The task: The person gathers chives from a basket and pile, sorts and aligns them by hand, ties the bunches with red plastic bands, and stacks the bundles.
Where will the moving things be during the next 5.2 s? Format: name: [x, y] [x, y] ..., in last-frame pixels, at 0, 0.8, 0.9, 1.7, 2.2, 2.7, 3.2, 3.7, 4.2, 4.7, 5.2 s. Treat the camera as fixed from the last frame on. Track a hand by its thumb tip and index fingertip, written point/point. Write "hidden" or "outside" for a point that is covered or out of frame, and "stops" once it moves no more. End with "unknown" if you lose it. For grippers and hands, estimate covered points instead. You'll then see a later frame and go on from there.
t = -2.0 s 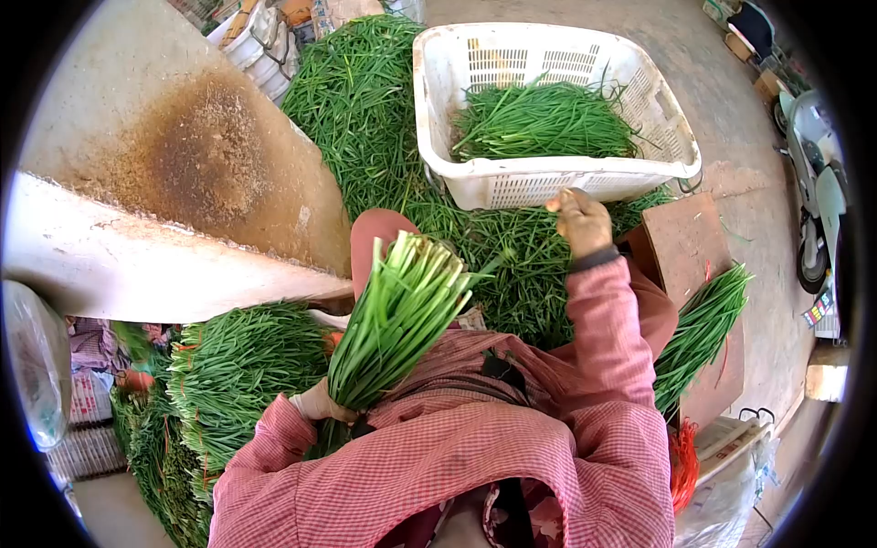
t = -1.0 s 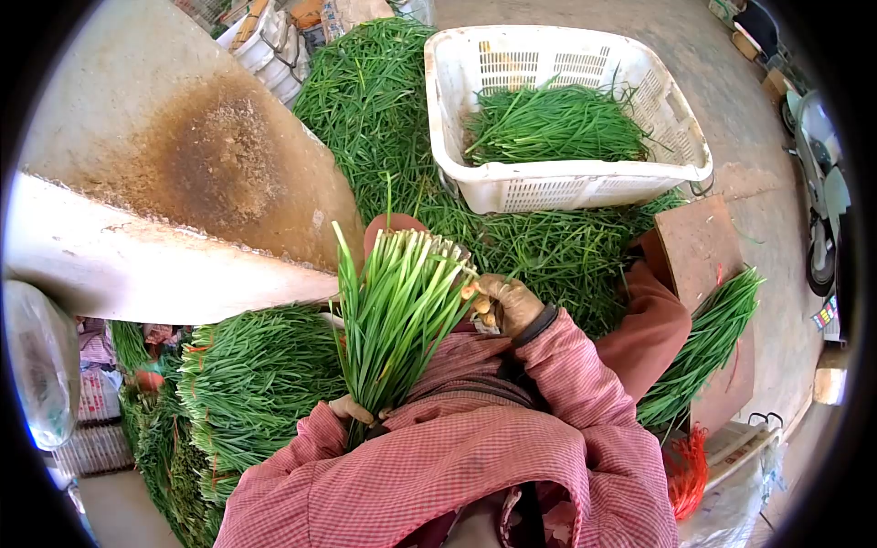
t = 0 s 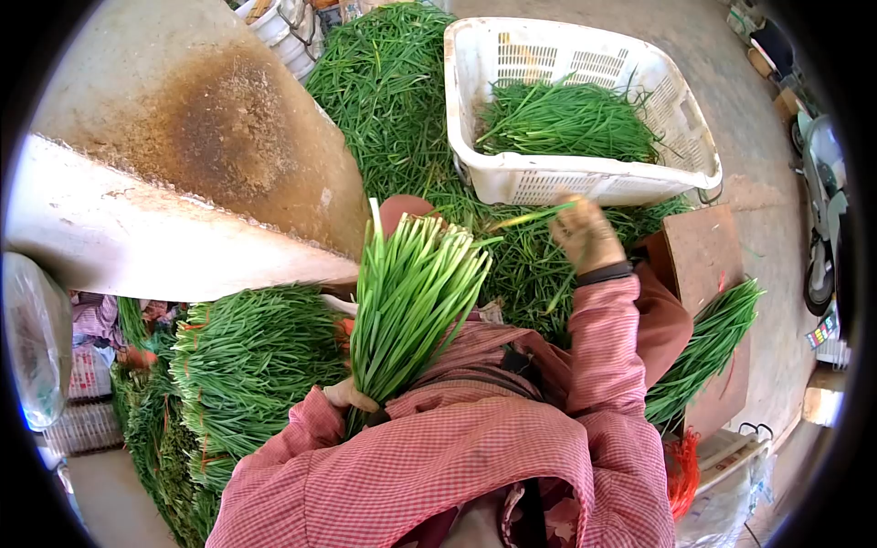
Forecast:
bunch of green chives: [408, 307] [424, 315] [426, 317] [499, 314] [519, 334] [500, 314] [490, 312] [484, 315] [485, 318] [485, 315] [498, 325]
left hand: [374, 413]/[398, 374] [391, 411]/[398, 382] [390, 412]/[397, 382] [394, 400]/[437, 365] [454, 364]/[493, 318] [458, 346]/[484, 310] [454, 345]/[471, 308] [447, 345]/[467, 312] [449, 348]/[464, 310] [452, 350]/[465, 311] [467, 363]/[467, 319]
right hand: [587, 206]/[571, 202] [503, 271]/[511, 244] [504, 254]/[509, 247] [530, 217]/[471, 211] [570, 210]/[526, 199] [618, 301]/[616, 241] [623, 295]/[614, 262] [649, 289]/[636, 290] [553, 278]/[548, 272] [717, 224]/[721, 224] [562, 279]/[546, 274]

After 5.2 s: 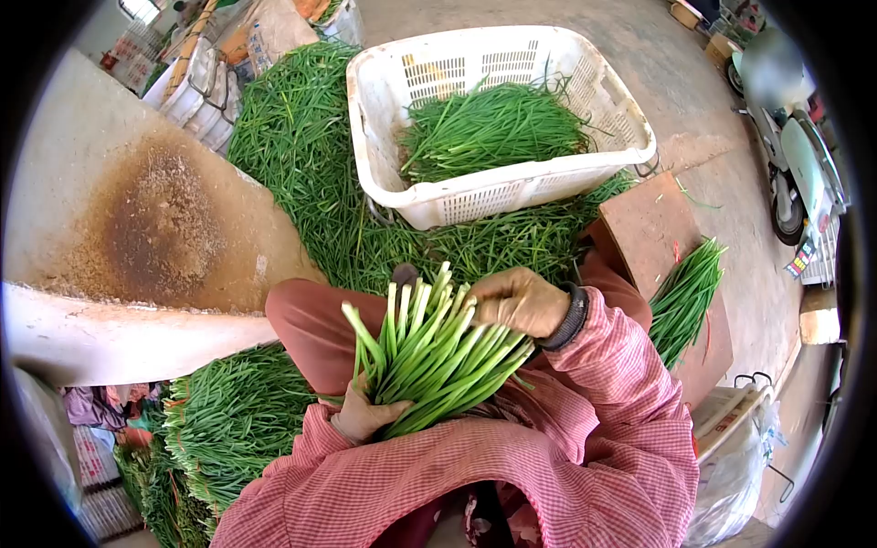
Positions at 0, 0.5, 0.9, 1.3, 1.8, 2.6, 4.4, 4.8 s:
bunch of green chives: [432, 363] [425, 355] [424, 361] [421, 364] [423, 346] [379, 412] [355, 281] [356, 273]
left hand: [408, 405]/[401, 363] [397, 396]/[409, 352] [389, 403]/[404, 325] [412, 327]/[419, 332] [330, 406]/[334, 397] [414, 382]/[454, 308] [460, 393]/[455, 375] [464, 380]/[456, 372]
right hand: [471, 316]/[458, 312] [538, 350]/[558, 273] [454, 347]/[447, 281] [443, 344]/[442, 252] [532, 227]/[534, 170] [377, 341]/[361, 260] [423, 193]/[416, 189] [335, 201]/[334, 193]

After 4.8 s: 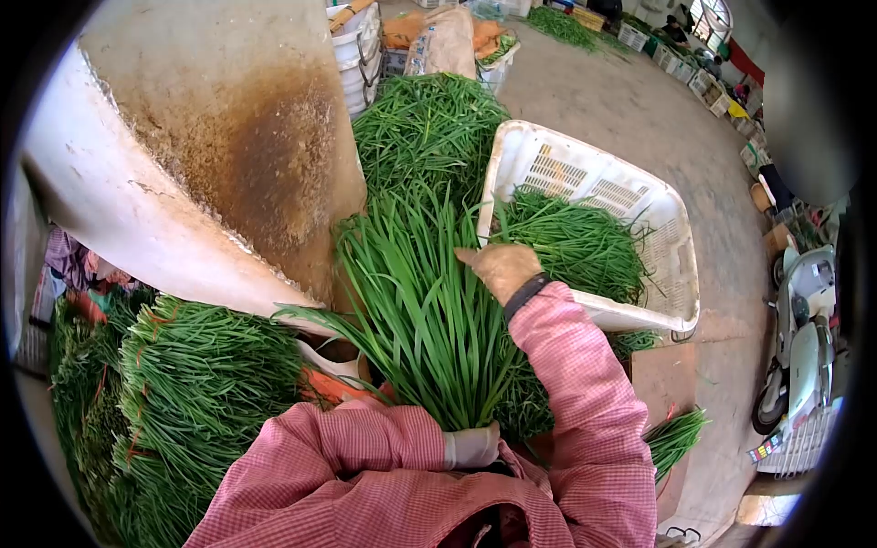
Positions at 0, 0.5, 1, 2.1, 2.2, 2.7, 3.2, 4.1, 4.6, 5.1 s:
bunch of green chives: [432, 318] [437, 310] [454, 306] [543, 385] [516, 386] [491, 384] [485, 390] [514, 362] [392, 261] [481, 256]
left hand: [483, 451]/[478, 441] [484, 449]/[483, 441] [478, 459]/[480, 454] [516, 257]/[521, 210] [438, 241]/[449, 197] [402, 253]/[412, 207] [406, 268]/[419, 228] [513, 341]/[503, 270] [338, 272]/[392, 234] [467, 359]/[481, 296]
right hand: [478, 261]/[476, 251] [489, 317]/[504, 241] [543, 305]/[573, 257] [652, 341]/[686, 288] [673, 373]/[678, 344] [560, 412]/[571, 388] [557, 404]/[576, 381] [484, 392]/[567, 311] [380, 297]/[399, 195] [472, 251]/[512, 203]

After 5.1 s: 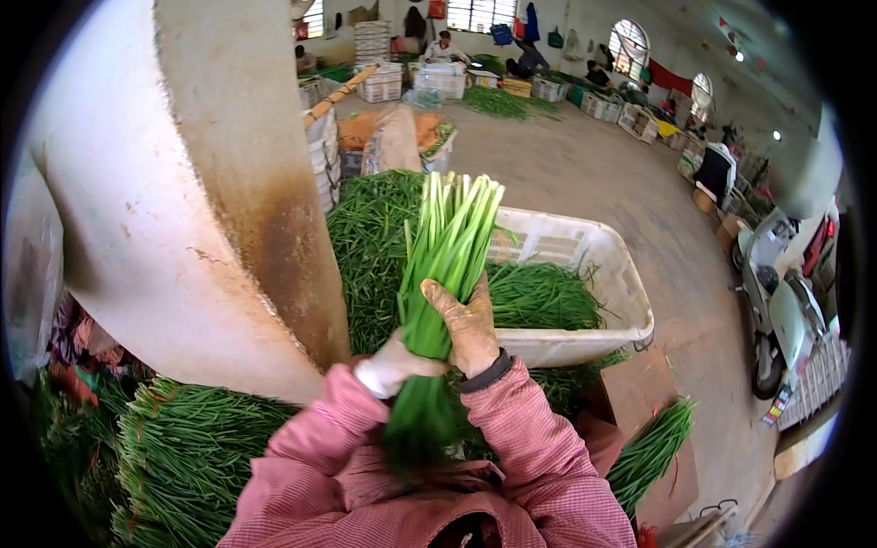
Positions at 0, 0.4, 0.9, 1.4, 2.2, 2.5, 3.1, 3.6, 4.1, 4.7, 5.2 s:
bunch of green chives: [438, 295] [412, 409] [425, 422] [435, 420] [437, 422] [430, 424] [442, 419] [439, 432] [463, 462] [491, 441] [477, 431]
left hand: [443, 371]/[446, 328] [380, 484]/[406, 466] [394, 498]/[426, 473] [396, 495]/[428, 476] [391, 492]/[421, 479] [384, 489]/[406, 481] [402, 498]/[434, 475] [399, 490]/[419, 457] [412, 510]/[432, 483] [443, 478]/[465, 444] [438, 456]/[457, 446]
right hand: [430, 284]/[452, 257] [462, 401]/[501, 350] [555, 348]/[555, 339] [496, 398]/[510, 375] [524, 381]/[516, 386] [561, 371]/[563, 364] [522, 386]/[527, 374] [503, 427]/[493, 418] [524, 412]/[500, 405] [512, 396]/[496, 394] [569, 395]/[542, 386]

